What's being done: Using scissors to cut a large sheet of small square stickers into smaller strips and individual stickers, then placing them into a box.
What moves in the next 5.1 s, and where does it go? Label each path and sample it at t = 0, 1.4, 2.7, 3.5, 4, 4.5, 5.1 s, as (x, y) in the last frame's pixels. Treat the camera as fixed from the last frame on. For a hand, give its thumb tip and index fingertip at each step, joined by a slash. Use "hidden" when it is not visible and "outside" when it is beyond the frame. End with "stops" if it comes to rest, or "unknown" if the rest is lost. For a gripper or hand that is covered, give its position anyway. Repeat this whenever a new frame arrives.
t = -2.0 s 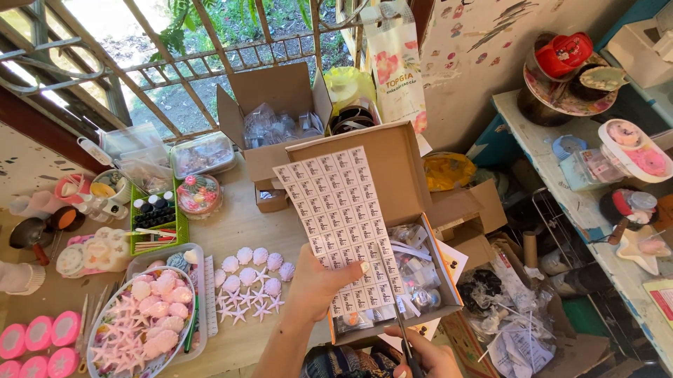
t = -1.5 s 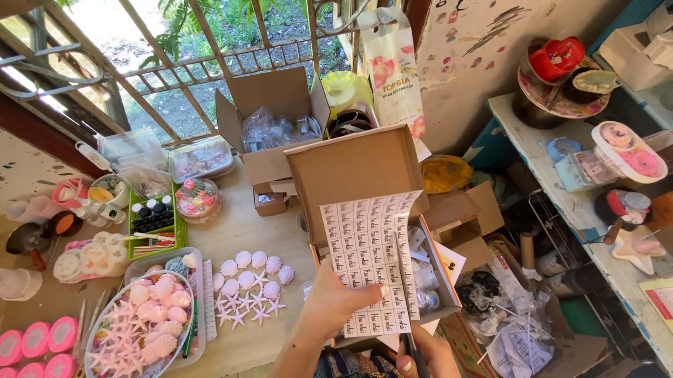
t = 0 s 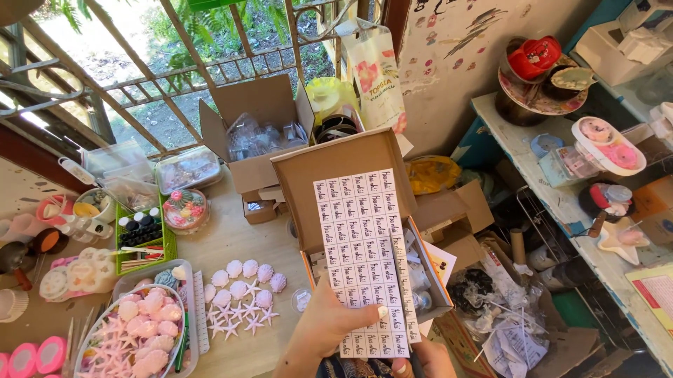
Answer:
white printed sticker sheet: (366, 262) (375, 289) (368, 292) (375, 301) (363, 291) (350, 283) (329, 228)
black-handled scissors: (411, 357) hidden hidden (405, 299) (395, 318) (407, 299) (406, 327)
left hand: (380, 309)/(375, 270) (376, 300)/(378, 246) (371, 308)/(376, 254) (377, 307)/(381, 262) (364, 300)/(364, 269) (349, 282)/(344, 262) (340, 250)/(316, 192)
right hand: (398, 355)/(393, 322) (404, 346)/(402, 308) (403, 347)/(404, 319) (397, 335)/(398, 309) (388, 316)/(384, 325) (416, 293)/(397, 316) (409, 347)/(394, 317)

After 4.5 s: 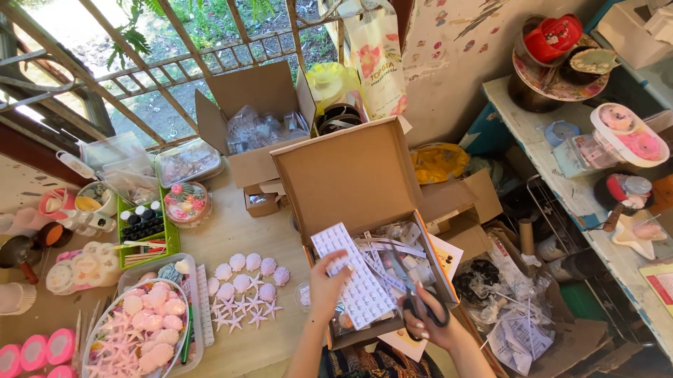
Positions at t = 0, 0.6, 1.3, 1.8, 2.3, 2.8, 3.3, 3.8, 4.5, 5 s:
white printed sticker sheet: (353, 275) (330, 223) (333, 221) (332, 225) (333, 226) (336, 229) (342, 231) (364, 256) (361, 268) (378, 285)
black-handled scissors: (411, 291) (410, 321) (404, 316) (412, 333) (414, 339) (415, 340) (410, 332) (418, 354) hidden hidden
left hand: (352, 274)/(347, 254) (342, 245)/(316, 185) (350, 251)/(329, 183) (346, 256)/(327, 184) (348, 258)/(328, 185) (349, 260)/(332, 186) (358, 247)/(342, 187) (377, 271)/(364, 207) (378, 283)/(363, 214) (392, 307)/(380, 233)
right hand: (420, 285)/(401, 308) (413, 343)/(398, 310) (408, 343)/(389, 312) (406, 354)/(395, 323) (407, 356)/(400, 326) (405, 357)/(401, 327) (402, 354)/(398, 328) (401, 350)/(397, 323) (396, 353)/(397, 325) (404, 345)/(403, 312)

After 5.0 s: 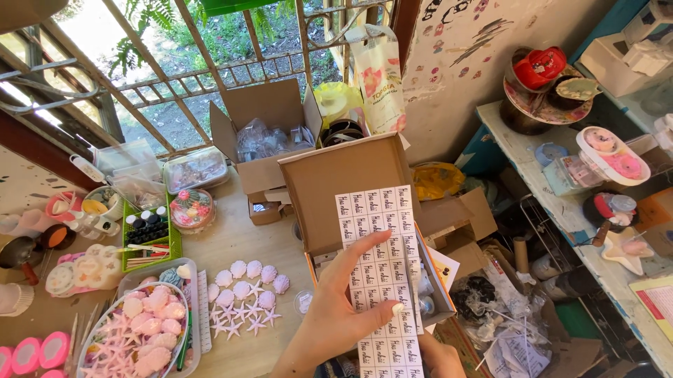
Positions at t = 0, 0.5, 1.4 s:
white printed sticker sheet: (383, 286) (380, 286) (394, 298)
left hand: (395, 307)/(386, 236) (395, 313)/(387, 242) (404, 330)/(404, 258)
right hand: (403, 355)/(402, 323) (395, 353)/(401, 323) (410, 340)/(407, 314)

